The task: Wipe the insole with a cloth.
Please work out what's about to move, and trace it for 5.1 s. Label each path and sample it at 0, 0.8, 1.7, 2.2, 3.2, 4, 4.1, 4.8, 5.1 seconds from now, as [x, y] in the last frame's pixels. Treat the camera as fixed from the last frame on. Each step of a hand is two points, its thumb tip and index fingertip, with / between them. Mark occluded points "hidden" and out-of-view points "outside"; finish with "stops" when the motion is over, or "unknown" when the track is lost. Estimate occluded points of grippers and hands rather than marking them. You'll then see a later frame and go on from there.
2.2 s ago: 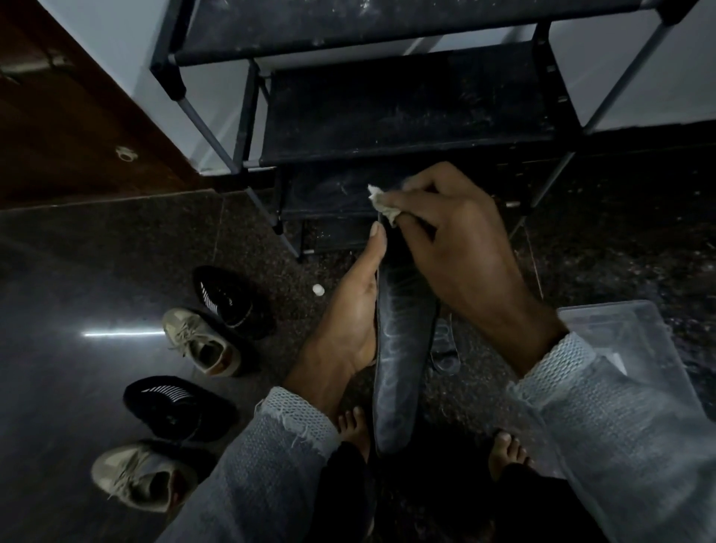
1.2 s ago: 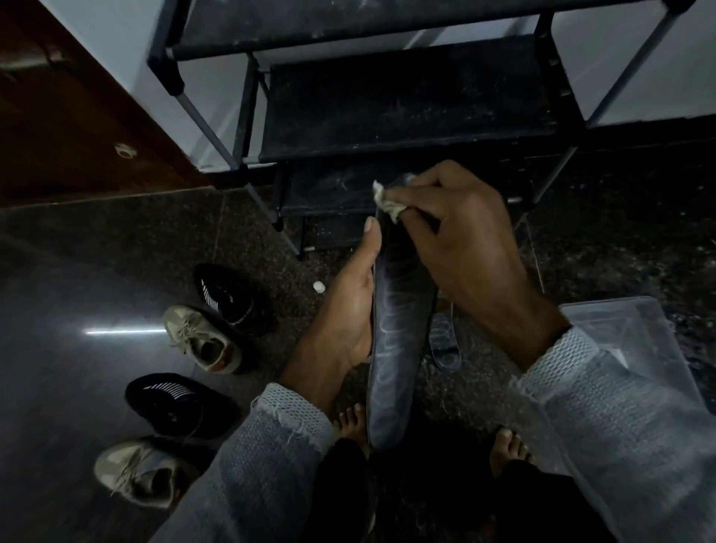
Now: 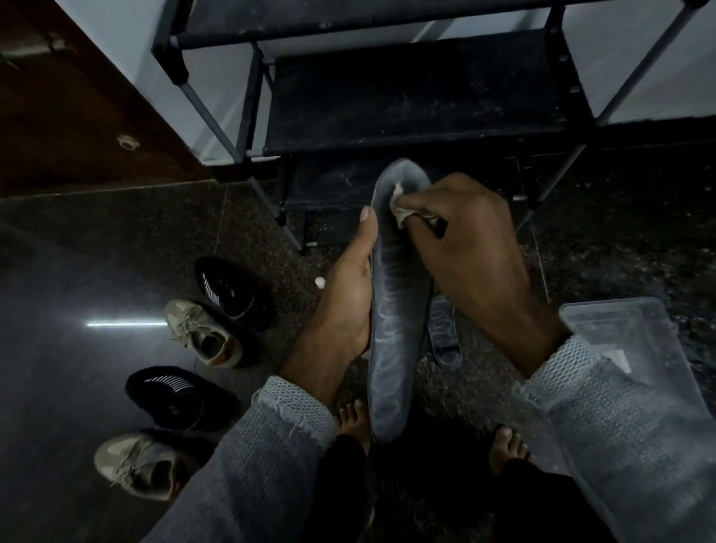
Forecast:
dark gray insole: [398, 294] [402, 295] [413, 297] [415, 298] [392, 283] [392, 285] [382, 286] [392, 278] [388, 281]
small crumpled white cloth: [403, 208] [425, 198] [439, 174] [445, 173] [438, 188] [390, 223] [374, 234] [401, 225] [379, 231]
left hand: [370, 215]/[422, 219] [370, 214]/[426, 226] [391, 220]/[440, 227] [394, 220]/[437, 230] [349, 203]/[414, 219] [347, 210]/[403, 218] [340, 210]/[399, 217] stops
right hand: [408, 207]/[397, 202] [428, 197]/[419, 192] [450, 172]/[440, 171] [452, 166]/[448, 171] [435, 182]/[431, 169] [388, 217]/[384, 217] [376, 233]/[367, 226] [400, 227]/[392, 221] [382, 233]/[371, 225]

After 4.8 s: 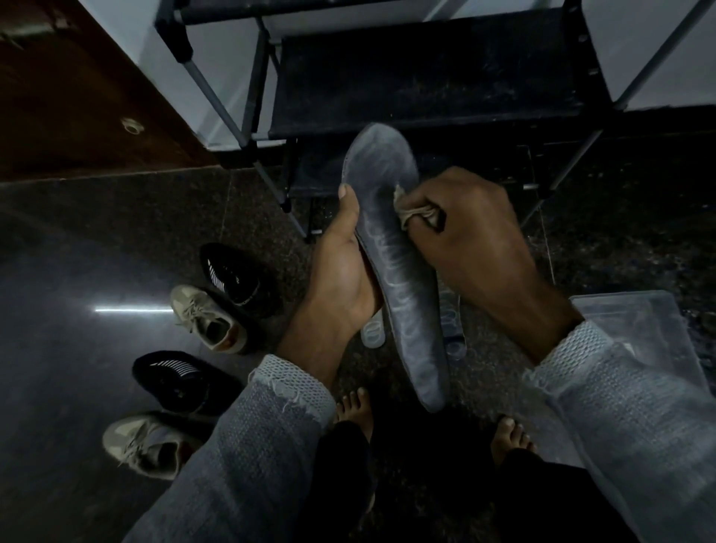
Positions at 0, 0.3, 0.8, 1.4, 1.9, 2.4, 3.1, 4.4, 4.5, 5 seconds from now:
dark gray insole: [399, 263] [395, 266] [402, 268] [396, 259] [396, 263] [405, 268] [406, 275] [394, 261] [392, 262] [397, 242]
small crumpled white cloth: [409, 209] [387, 215] [398, 206] [395, 216] [406, 205] [417, 200] [403, 205] [420, 205] [418, 207] [424, 193]
left hand: [350, 191]/[409, 199] [348, 191]/[407, 198] [355, 194]/[415, 202] [344, 189]/[409, 197] [358, 191]/[415, 201] [373, 198]/[414, 207] [375, 202]/[417, 211] [355, 192]/[405, 202] [353, 191]/[403, 203] [366, 193]/[410, 205]
right hand: [408, 211]/[401, 205] [390, 216]/[379, 208] [399, 207]/[390, 199] [396, 216]/[387, 211] [403, 201]/[397, 190] [423, 201]/[412, 187] [411, 204]/[399, 196] [412, 202]/[416, 196] [409, 204]/[413, 201] [427, 192]/[422, 185]

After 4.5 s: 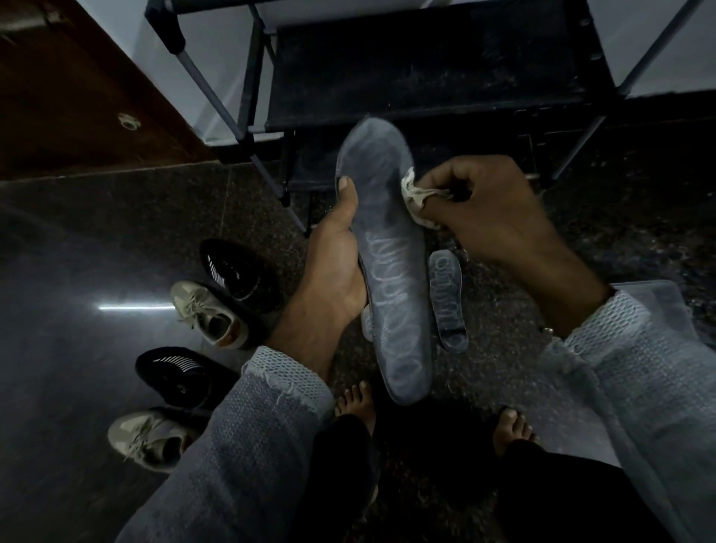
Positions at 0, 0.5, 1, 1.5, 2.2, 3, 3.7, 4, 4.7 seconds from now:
dark gray insole: [390, 254] [396, 233] [386, 228] [380, 234] [387, 234] [384, 250] [388, 242] [393, 240] [389, 230]
small crumpled white cloth: [416, 197] [423, 183] [409, 197] [389, 215] [407, 205] [381, 218] [391, 209] [407, 208] [416, 200]
right hand: [407, 194]/[411, 191] [425, 182]/[420, 175] [416, 196]/[406, 191] [397, 216]/[388, 211] [408, 203]/[408, 211] [380, 212]/[379, 219] [390, 206]/[389, 215] [400, 200]/[405, 211] [408, 191]/[410, 199]

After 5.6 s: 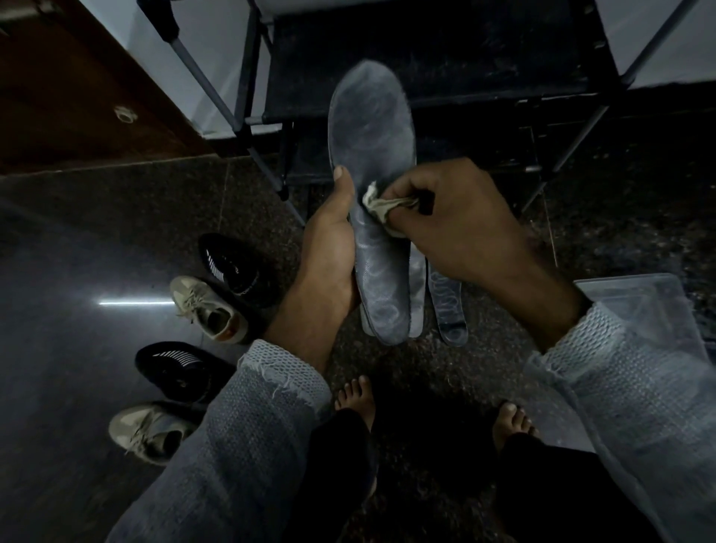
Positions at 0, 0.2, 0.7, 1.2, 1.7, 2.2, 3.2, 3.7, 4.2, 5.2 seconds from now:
dark gray insole: [375, 199] [376, 197] [377, 194] [377, 193] [375, 194] [382, 189] [381, 187] [387, 185] [383, 206] [380, 191]
small crumpled white cloth: [381, 207] [402, 195] [405, 199] [405, 199] [391, 202] [374, 210] [370, 211] [382, 203] [394, 195] [412, 195]
left hand: [350, 172]/[399, 188] [349, 167]/[401, 190] [351, 167]/[404, 187] [350, 168]/[404, 186] [367, 176]/[406, 205] [355, 175]/[403, 193] [351, 171]/[401, 183] [360, 176]/[407, 185] [360, 179]/[404, 184] [350, 168]/[403, 179]
right hand: [384, 204]/[382, 205] [402, 188]/[402, 195] [402, 191]/[406, 200] [402, 196]/[404, 203] [392, 200]/[392, 208] [374, 209]/[373, 217] [370, 211]/[373, 218] [380, 199]/[383, 207] [393, 189]/[398, 197] [405, 191]/[409, 196]

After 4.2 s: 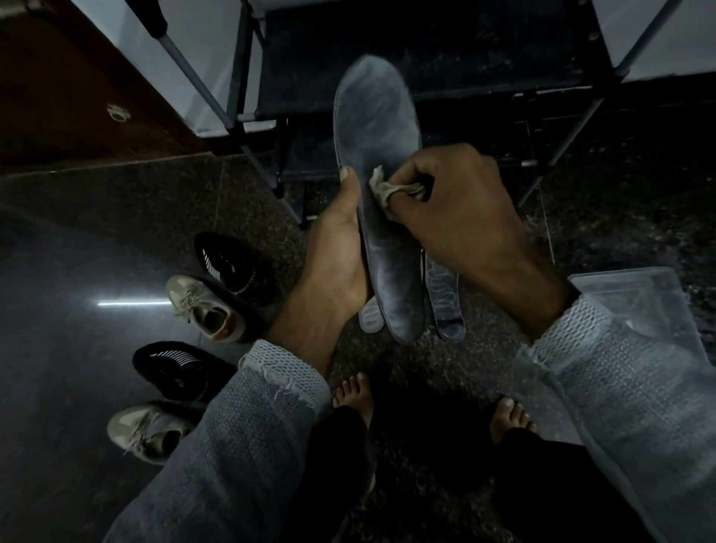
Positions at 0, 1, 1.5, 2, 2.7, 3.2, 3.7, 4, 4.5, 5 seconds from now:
dark gray insole: [375, 202] [371, 187] [372, 170] [370, 162] [365, 169] stops
small crumpled white cloth: [386, 190] [404, 190] [405, 176] [396, 189] [369, 220] [370, 215] [385, 212] [381, 219] [372, 231] [369, 237]
left hand: [351, 175]/[397, 180] [341, 164]/[395, 174] [354, 165]/[405, 183] [346, 161]/[397, 175] [335, 171]/[384, 177] [339, 174]/[390, 181] [344, 168]/[384, 185] [341, 170]/[395, 183] [347, 175]/[398, 195] [340, 168]/[395, 176]
right hand: [384, 185]/[389, 193] [396, 186]/[401, 191] [401, 172]/[403, 169] [396, 183]/[397, 191] [370, 220]/[371, 223] [371, 211]/[372, 215] [379, 204]/[387, 213] [379, 220]/[380, 223] [372, 235]/[370, 234] [375, 238]/[360, 236]

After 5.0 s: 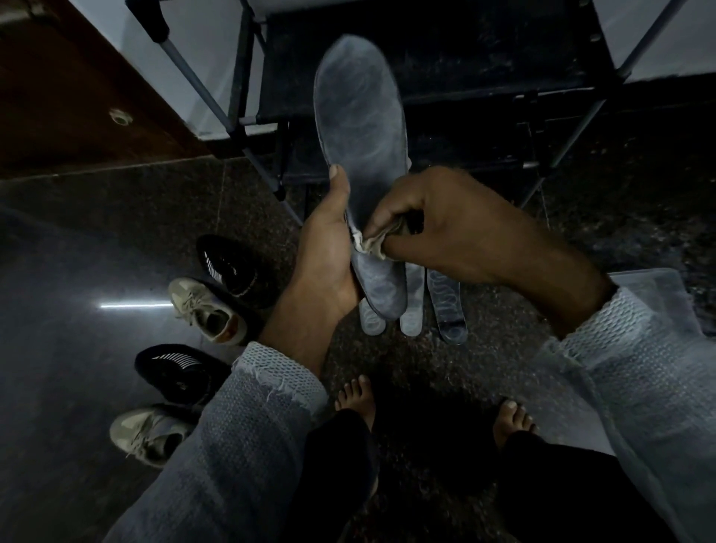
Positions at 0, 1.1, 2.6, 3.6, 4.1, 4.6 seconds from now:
dark gray insole: [371, 175] [382, 166] [385, 176] [392, 169] [390, 176] [371, 165]
small crumpled white cloth: [370, 241] [382, 191] [375, 226] [391, 200] [410, 152] [400, 188]
left hand: [342, 172]/[396, 180] [350, 173]/[404, 177] [356, 172]/[411, 191] [367, 176]/[418, 187] [361, 167]/[403, 184] [334, 160]/[392, 178]
right hand: [377, 242]/[362, 240] [383, 189]/[373, 185] [373, 226]/[360, 223] [387, 197]/[376, 192] [405, 147]/[406, 143] [395, 185]/[396, 181]

